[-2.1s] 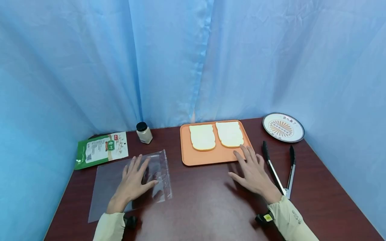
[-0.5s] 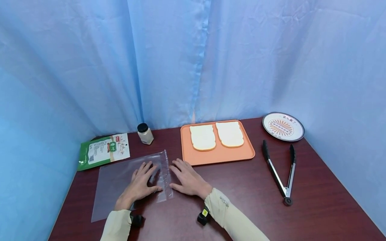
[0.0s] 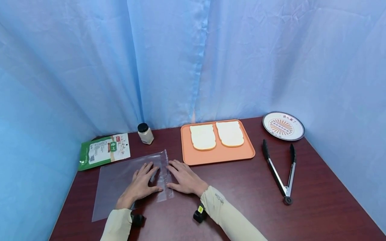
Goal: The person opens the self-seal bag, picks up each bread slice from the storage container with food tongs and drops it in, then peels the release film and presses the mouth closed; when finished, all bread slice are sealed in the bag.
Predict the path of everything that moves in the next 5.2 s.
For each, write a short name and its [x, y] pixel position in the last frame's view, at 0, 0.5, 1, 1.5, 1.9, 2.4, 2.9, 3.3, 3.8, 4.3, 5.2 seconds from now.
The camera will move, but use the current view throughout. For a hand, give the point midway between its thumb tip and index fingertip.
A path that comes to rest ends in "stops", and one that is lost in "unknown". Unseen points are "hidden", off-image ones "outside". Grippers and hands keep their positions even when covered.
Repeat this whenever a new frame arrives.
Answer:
left hand: [164, 176] [165, 175] [163, 172] [164, 171] [163, 171] [162, 170] [160, 169] stops

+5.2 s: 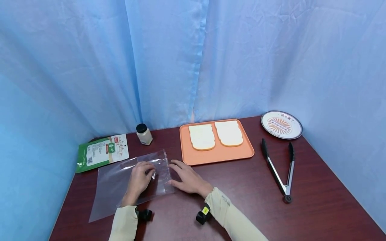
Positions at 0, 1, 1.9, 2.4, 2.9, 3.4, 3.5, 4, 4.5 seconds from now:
right hand: [172, 172] [206, 164] [249, 157] [270, 156] [278, 159] [281, 163] [282, 163] stops

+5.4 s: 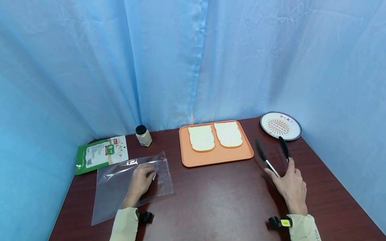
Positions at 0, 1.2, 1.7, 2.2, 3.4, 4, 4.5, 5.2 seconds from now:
black-tipped metal food tongs: [271, 167] [247, 167] [239, 164] [238, 163] [244, 164] [249, 166] [249, 167] [246, 172]
white bread slice: [229, 135] [229, 135] [229, 135] [229, 135] [229, 132] [230, 134] [227, 135] [219, 140]
right hand: [280, 163] [254, 159] [247, 158] [245, 157] [249, 157] [254, 160] [253, 161] [252, 167]

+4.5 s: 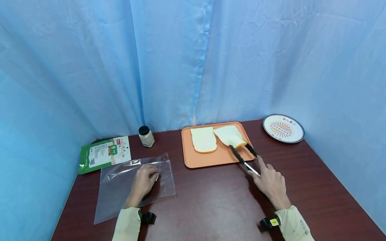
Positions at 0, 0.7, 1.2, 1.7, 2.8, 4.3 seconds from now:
black-tipped metal food tongs: [252, 169] [249, 174] [240, 178] [231, 182] [218, 185] [208, 186]
white bread slice: [230, 137] [222, 142] [208, 151] [194, 159] [179, 172] [167, 178]
right hand: [256, 163] [254, 168] [245, 171] [234, 175] [220, 177] [209, 178]

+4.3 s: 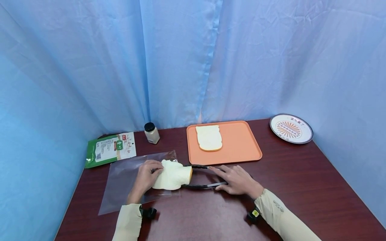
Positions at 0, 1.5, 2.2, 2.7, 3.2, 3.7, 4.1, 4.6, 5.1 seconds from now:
black-tipped metal food tongs: [213, 185] [206, 185] [205, 185] [203, 185] [203, 185] [203, 184] stops
white bread slice: [172, 175] [167, 176] [165, 177] stops
right hand: [214, 177] [207, 177] [207, 178] [204, 178] [205, 178] [204, 177] [203, 178] stops

